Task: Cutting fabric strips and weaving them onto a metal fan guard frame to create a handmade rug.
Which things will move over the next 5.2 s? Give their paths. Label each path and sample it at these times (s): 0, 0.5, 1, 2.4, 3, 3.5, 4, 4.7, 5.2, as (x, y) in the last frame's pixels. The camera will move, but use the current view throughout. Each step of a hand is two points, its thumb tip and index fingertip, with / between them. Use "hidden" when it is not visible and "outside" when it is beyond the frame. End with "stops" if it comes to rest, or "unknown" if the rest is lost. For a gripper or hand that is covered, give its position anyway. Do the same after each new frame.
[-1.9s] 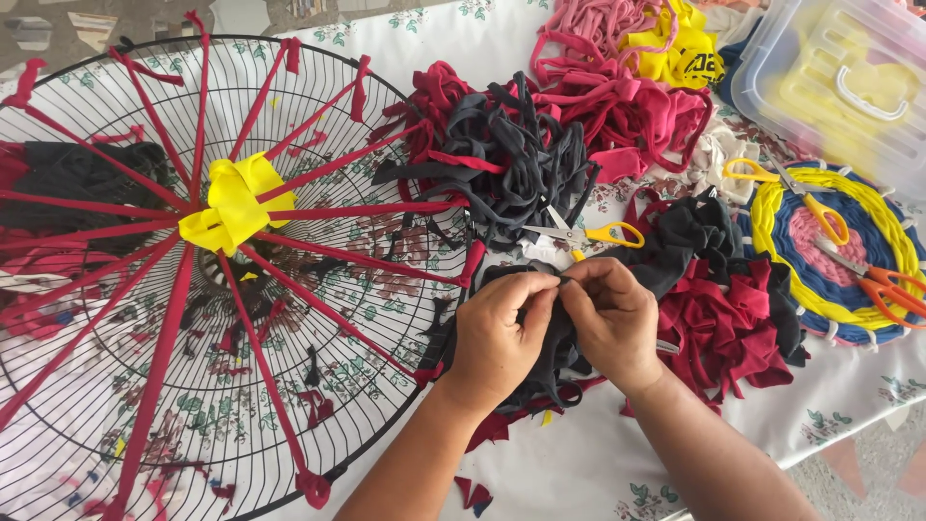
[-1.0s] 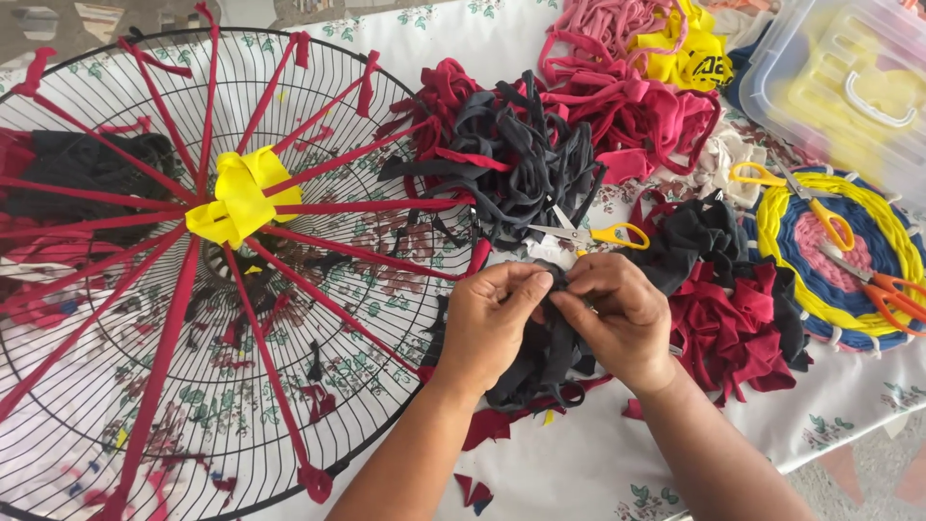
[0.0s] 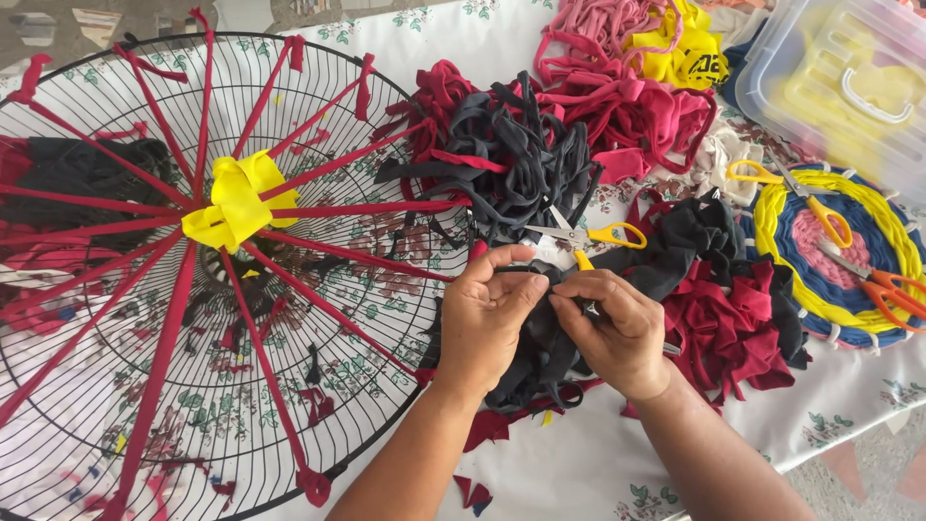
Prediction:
long black fabric strip: (544, 307) (547, 309) (559, 310) (555, 319) (542, 318) (545, 282) (536, 295) (549, 295) (545, 311)
left hand: (543, 279)/(533, 253) (544, 288)/(535, 248) (550, 296)/(551, 258) (545, 301)/(542, 301) (527, 286)/(532, 291) (494, 253)/(503, 250) (526, 269)/(520, 253) (542, 281)/(543, 279) (535, 287)/(535, 289)
right hand: (553, 297)/(557, 288) (559, 294)/(565, 288) (565, 296)/(577, 289) (552, 311)/(548, 304) (556, 308)/(552, 303) (580, 288)/(577, 283) (554, 311)/(551, 305) (542, 300)/(560, 279) (546, 297)/(552, 289)

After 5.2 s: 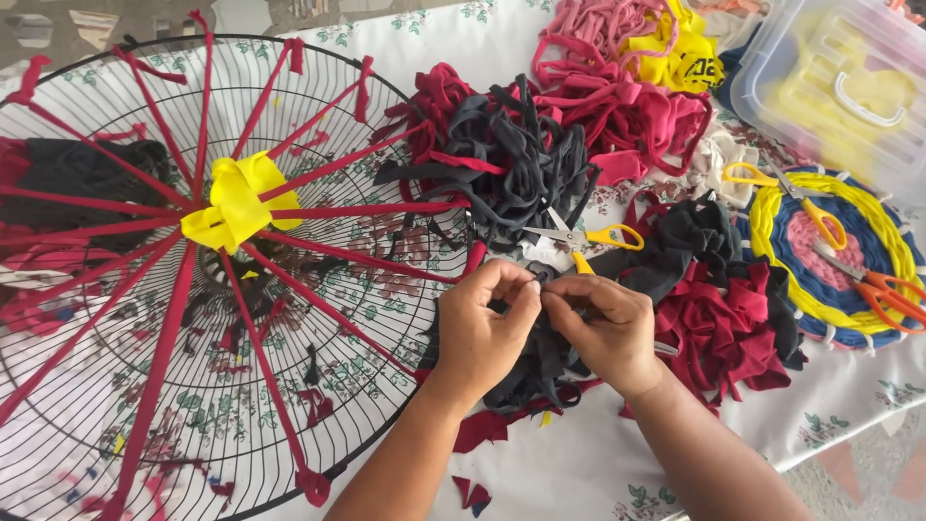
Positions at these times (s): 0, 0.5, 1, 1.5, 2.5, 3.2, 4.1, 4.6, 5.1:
long black fabric strip: (543, 311) (548, 312) (551, 303) (548, 305) (532, 292) (535, 312) (524, 312) (547, 294) (558, 300)
left hand: (533, 287)/(534, 289) (542, 295)/(540, 267) (552, 303)/(547, 294) (531, 291)/(529, 286) (497, 253)/(502, 250) (482, 257)/(492, 256) (450, 255)/(451, 241) (495, 268)/(498, 255) (531, 273)/(522, 265)
right hand: (544, 297)/(550, 290) (563, 291)/(549, 316) (560, 288)/(564, 264) (563, 287)/(560, 276) (549, 304)/(555, 285) (561, 297)/(551, 313) (595, 258)/(609, 304) (601, 231)/(595, 269) (581, 245)/(602, 290)

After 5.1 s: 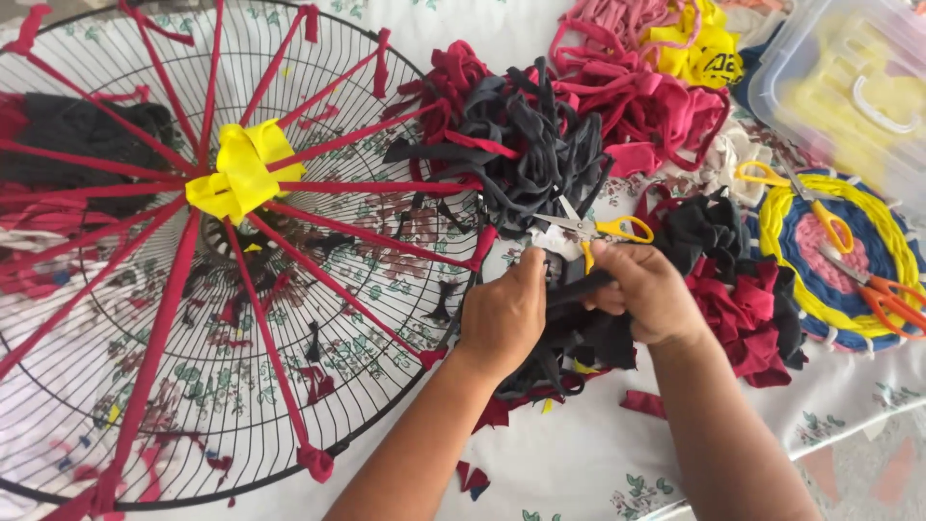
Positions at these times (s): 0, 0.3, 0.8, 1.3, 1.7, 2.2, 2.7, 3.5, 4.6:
long black fabric strip: (572, 294) (584, 289) (546, 289) (560, 309) (550, 288) (564, 283) (558, 284) (523, 306) (530, 316)
left hand: (546, 264)/(537, 256) (544, 282)/(537, 273) (455, 211)/(460, 208) (544, 265)/(539, 259) (510, 264)/(507, 248) (516, 293)/(513, 283) (513, 319)/(510, 315) (512, 306)/(514, 300) (520, 326)/(529, 316)
right hand: (598, 239)/(617, 287) (643, 219)/(637, 265) (614, 234)/(607, 245) (558, 296)/(542, 276) (593, 258)/(605, 288) (665, 208)/(663, 237) (628, 224)/(625, 207) (542, 314)/(541, 299) (539, 315)/(534, 297)

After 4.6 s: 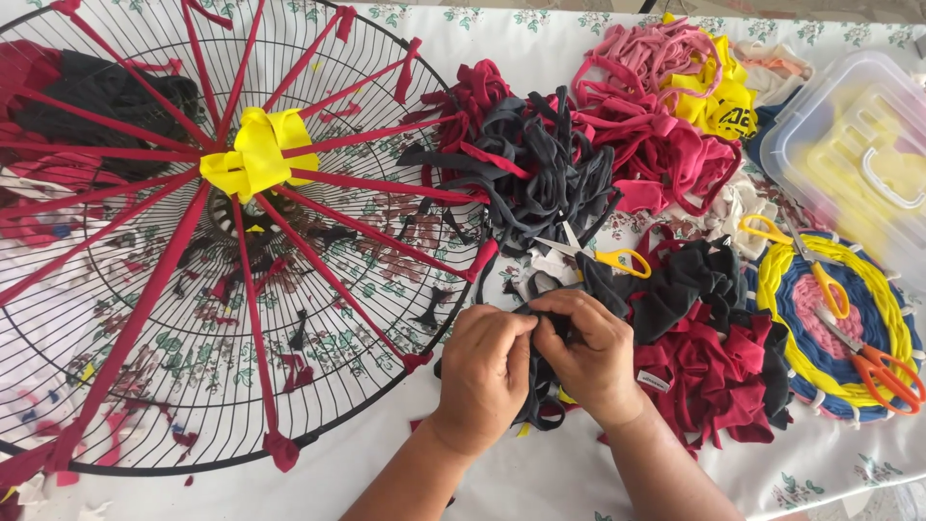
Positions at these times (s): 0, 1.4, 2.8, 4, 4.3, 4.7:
long black fabric strip: (532, 326) (512, 271) (507, 259) (551, 274) (549, 278) (546, 290)
left hand: (523, 334)/(533, 323) (408, 186)/(416, 188) (504, 195)/(466, 224) (547, 273)/(544, 274) (542, 271)/(537, 279) (530, 278)/(533, 290)
right hand: (541, 326)/(538, 308) (583, 276)/(580, 269) (558, 297)/(553, 290) (572, 278)/(553, 294) (551, 282)/(561, 287) (566, 286)/(567, 289)

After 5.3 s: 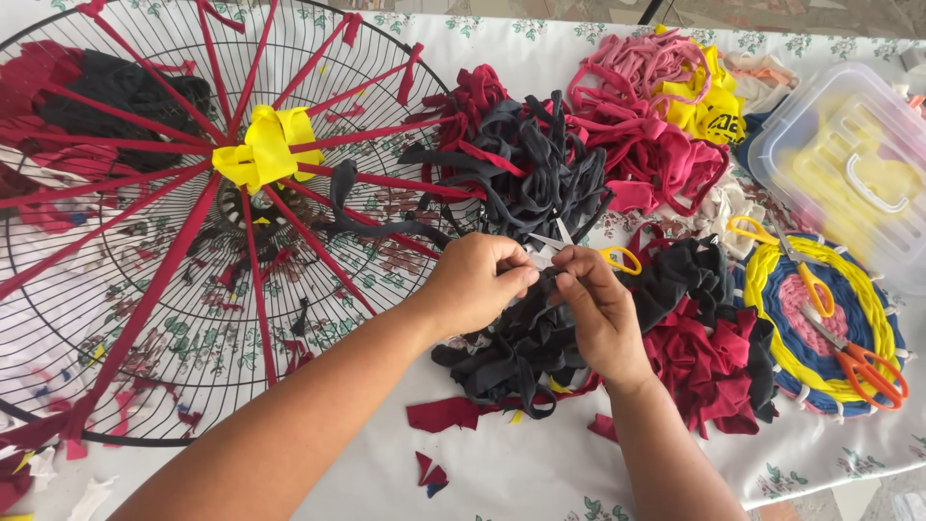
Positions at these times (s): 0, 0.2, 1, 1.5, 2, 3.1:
left hand: (526, 279)/(532, 283) (538, 283)/(546, 285) (542, 284)/(546, 293) (534, 280)/(539, 295) (533, 300)/(535, 299) (496, 278)/(501, 275)
right hand: (564, 279)/(559, 297) (581, 278)/(574, 282) (558, 290)/(563, 294) (568, 285)/(566, 292) (561, 285)/(556, 297) (581, 291)/(591, 275)

